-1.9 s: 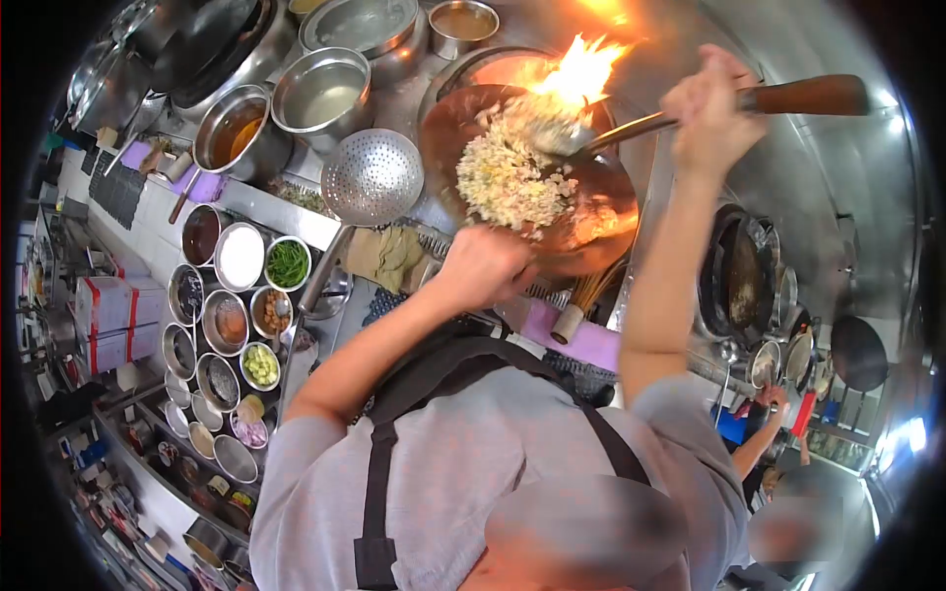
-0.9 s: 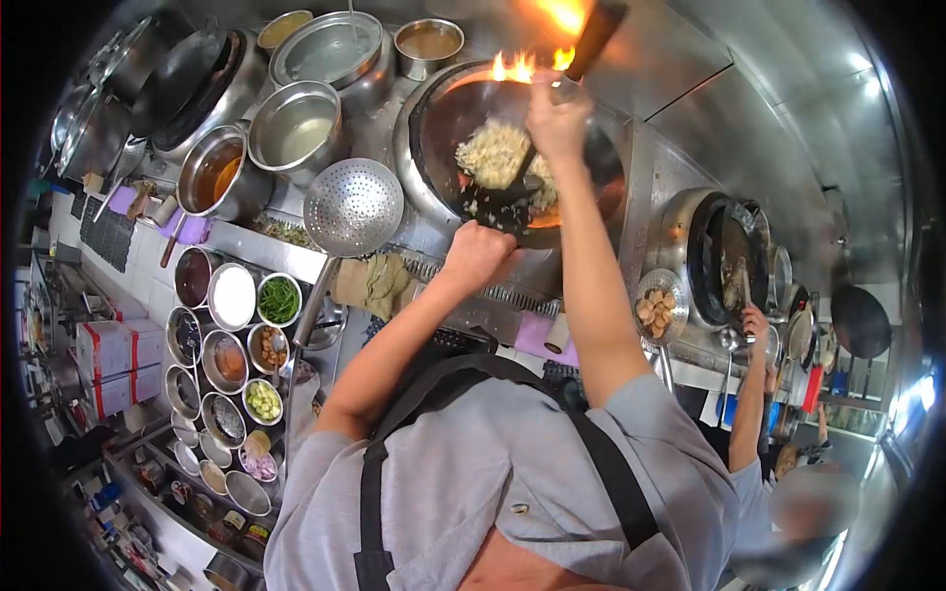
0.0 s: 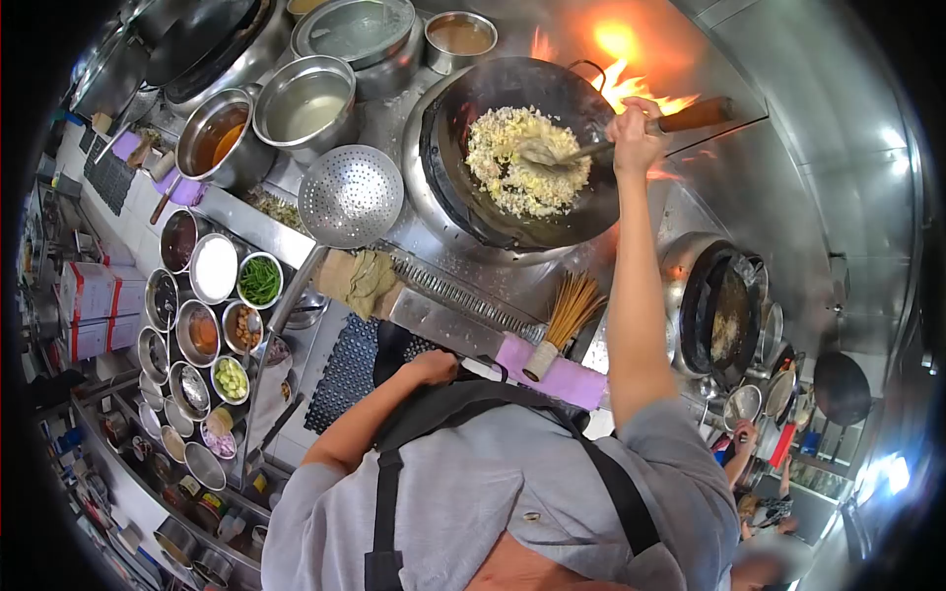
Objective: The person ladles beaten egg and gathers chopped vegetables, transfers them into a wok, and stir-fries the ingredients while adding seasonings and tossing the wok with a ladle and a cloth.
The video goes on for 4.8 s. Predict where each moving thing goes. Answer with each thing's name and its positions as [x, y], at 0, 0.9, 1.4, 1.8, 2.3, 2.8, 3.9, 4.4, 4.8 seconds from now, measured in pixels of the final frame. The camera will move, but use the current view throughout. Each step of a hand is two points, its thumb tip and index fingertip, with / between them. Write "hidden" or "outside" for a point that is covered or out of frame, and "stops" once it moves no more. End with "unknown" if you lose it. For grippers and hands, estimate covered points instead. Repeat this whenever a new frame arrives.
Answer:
steel ladle with wooden handle: [609, 143] [595, 123] [614, 203] [562, 228] [558, 231] [558, 258] [558, 258] [565, 230] [577, 197]
seasoning shaker with tan lid: [219, 423] [219, 423] [219, 423] [217, 419] [164, 382] [515, 124] [489, 87] [227, 378] [210, 418]
left hand: [454, 374]/[447, 374] [454, 382]/[455, 368] [245, 436]/[230, 446] [230, 400]/[221, 413] [184, 373]/[159, 369] [505, 153]/[494, 118] [480, 110]/[467, 82] [256, 378]/[232, 356] [220, 400]/[208, 413]
right hand: [629, 102]/[625, 102] [602, 84]/[597, 86] [639, 188]/[638, 170] [574, 258]/[560, 237] [567, 303]/[581, 260] [596, 360]/[607, 341] [593, 413]/[596, 399] [568, 269]/[579, 238] [568, 223]/[565, 211]

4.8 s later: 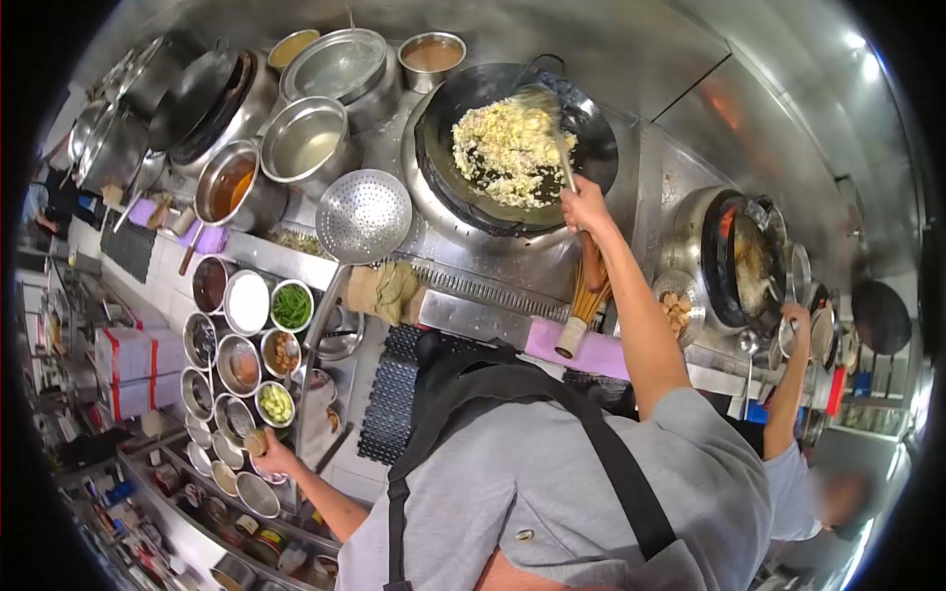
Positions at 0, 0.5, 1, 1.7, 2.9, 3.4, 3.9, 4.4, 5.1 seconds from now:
black wok: [520, 145] [520, 145] [508, 152] [521, 171] [506, 201] [514, 173] [522, 162] [516, 173] [518, 177]
steel ladle with wooden handle: [566, 170] [532, 190] [548, 261] [606, 156] [642, 104] [568, 123] [512, 102] [570, 95] [561, 121]
left hand: [266, 426]/[256, 440] [398, 302]/[389, 281] [503, 236]/[496, 233] [520, 255]/[500, 252] [495, 303]/[471, 301] [514, 260]/[496, 258] [511, 272]/[497, 271] [495, 281]/[480, 281] [509, 259]/[491, 262]
right hand: [563, 195]/[559, 185] [554, 237]/[553, 200] [566, 335]/[573, 291] [599, 141]/[606, 143] [684, 11]/[680, 15] [572, 55]/[582, 53] [491, 63]/[498, 70] [550, 48]/[553, 58] [553, 57]/[554, 63]

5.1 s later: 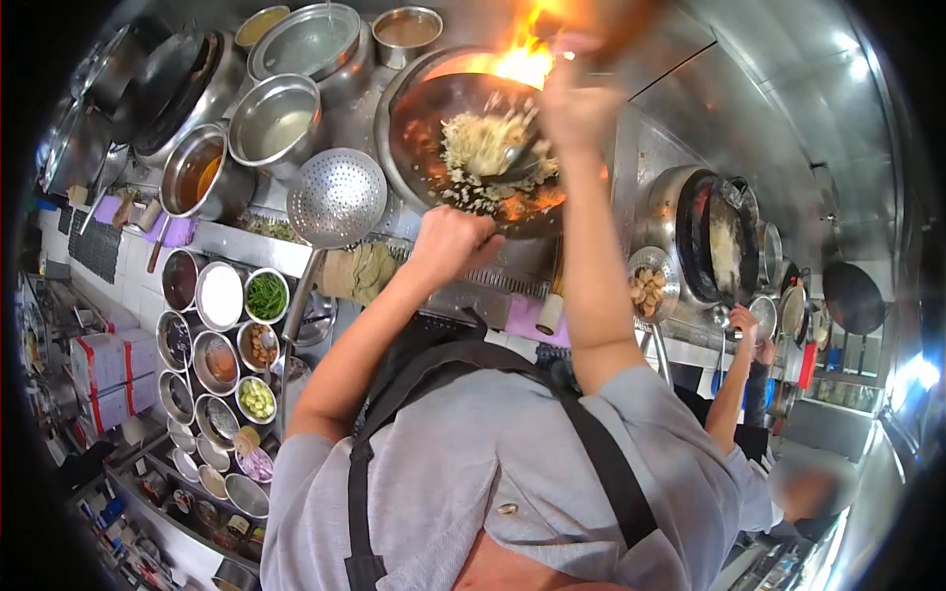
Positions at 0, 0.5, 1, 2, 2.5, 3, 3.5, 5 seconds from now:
black wok: [498, 155] [501, 149] [496, 142] [492, 180] [481, 183] [487, 178] [501, 124] [494, 119]
steel ladle with wooden handle: [559, 103] [544, 100] [551, 87] [603, 77] [622, 75] [617, 85] [603, 40] [515, 75]
left hand: [496, 240]/[477, 243] [496, 241]/[480, 242] [487, 260]/[473, 261] [479, 299]/[459, 300] [471, 301]/[454, 296] [493, 269]/[475, 273] [501, 206]/[486, 207] [505, 211]/[492, 210]
right hand: [555, 38]/[555, 44] [543, 31]/[550, 36] [544, 33]/[551, 37] [595, 22]/[600, 52] outside/[622, 31] [619, 18]/[611, 20] outside [501, 59]/[498, 60]

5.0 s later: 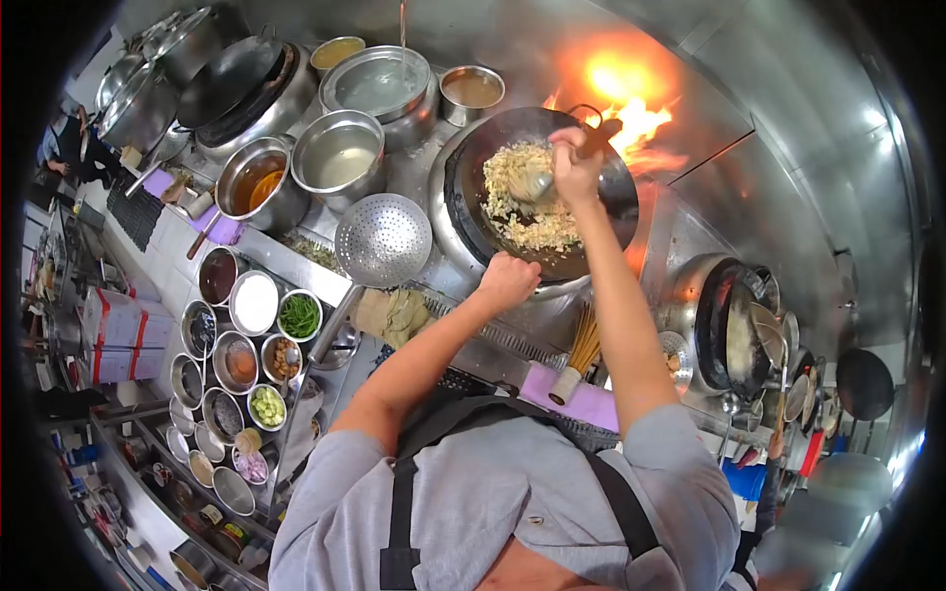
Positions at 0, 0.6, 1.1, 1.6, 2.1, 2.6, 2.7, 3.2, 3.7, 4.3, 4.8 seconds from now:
black wok: [541, 192] [531, 228] [539, 217] [542, 215] [530, 222] [543, 197] stops
steel ladle with wooden handle: [566, 160] [609, 199] [571, 184] [579, 187] [618, 173] [601, 172] [621, 177] [584, 259] [583, 270] [588, 285] [588, 285]
light blue cloth: hidden hidden hidden hidden hidden hidden hidden hidden hidden [487, 405] [470, 362]
left hand: [539, 284]/[527, 281] [546, 316]/[527, 315] [519, 307]/[503, 305] [508, 321]/[494, 320] [502, 329]/[489, 330] [515, 360]/[511, 357] [488, 406]/[484, 406] [506, 413]/[513, 399] [440, 372]/[420, 354] [494, 429]/[498, 404] [463, 387]/[461, 362]
right hand: [556, 142]/[553, 143] [604, 150]/[600, 153] [580, 136]/[583, 141] [568, 146]/[575, 150] [616, 133]/[608, 135] [602, 136]/[597, 138] [627, 129]/[622, 131] [597, 284]/[589, 266] [600, 310]/[601, 276] [515, 450]/[515, 439] [516, 484]/[519, 475]

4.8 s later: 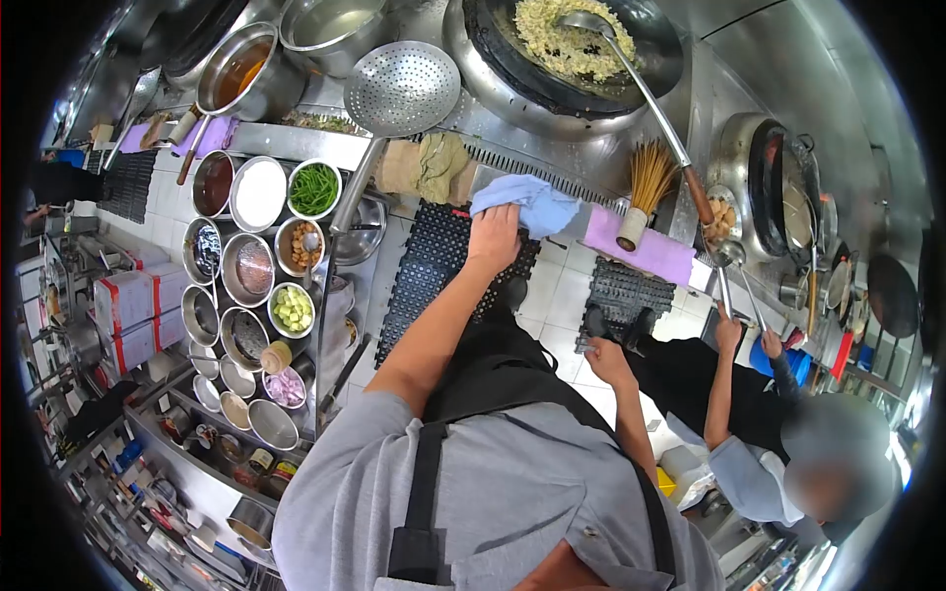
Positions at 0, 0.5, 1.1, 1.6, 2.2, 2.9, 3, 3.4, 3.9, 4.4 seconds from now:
steel ladle with wooden handle: [650, 103] [650, 103] [650, 103] [654, 94] [681, 97] [628, 80] [657, 83] [665, 93] [631, 104] [659, 138]
olive green cloth: [440, 164] [440, 164] [440, 164] [446, 163] [461, 205] [542, 104] [551, 102] [552, 103] [547, 118] [570, 126]
left hand: [520, 237]/[515, 206] [525, 224]/[516, 170] [420, 327]/[420, 316] [462, 181]/[447, 130] [469, 196]/[475, 180] [542, 64]/[557, 86] [556, 62]/[566, 84] [559, 80]/[567, 89] [550, 99]/[555, 102] [579, 97]/[584, 103]
right hand: [587, 352]/[589, 341] [587, 350]/[585, 346] [629, 295]/[628, 289] [665, 147]/[666, 121] [674, 144]/[692, 121] [647, 152]/[651, 110] [666, 171]/[680, 132] [650, 152]/[672, 124] [637, 160]/[647, 120] [669, 193]/[673, 150]

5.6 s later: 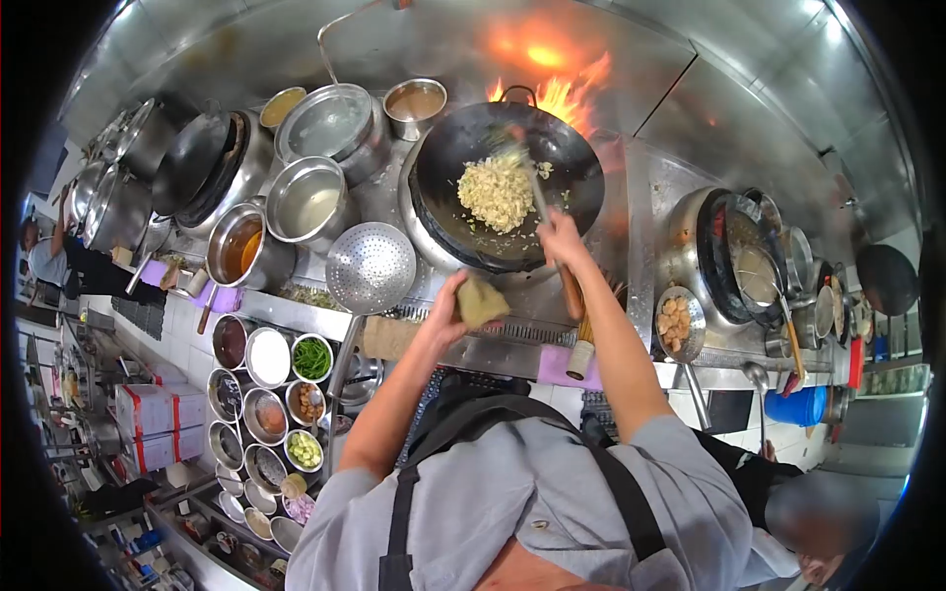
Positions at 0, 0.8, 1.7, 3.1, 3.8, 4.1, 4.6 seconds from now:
steel ladle with wooden handle: [542, 207] [554, 265] [555, 289] [557, 219] [585, 212] [553, 257] [551, 282]
olive green cloth: [479, 301] [487, 318] [497, 271] [405, 379] [450, 318] [492, 272] [490, 283]
left hand: [466, 273]/[489, 280] [485, 300]/[498, 300] [495, 253]/[505, 254] [408, 361]/[412, 355] [433, 289]/[458, 296] [493, 245]/[507, 252] [488, 271]/[501, 272]
right hand: [545, 222]/[549, 196] [566, 314]/[573, 279] [577, 335]/[579, 297] [555, 235]/[554, 234] [585, 235]/[585, 227] [573, 297]/[573, 263] [571, 318]/[569, 279]

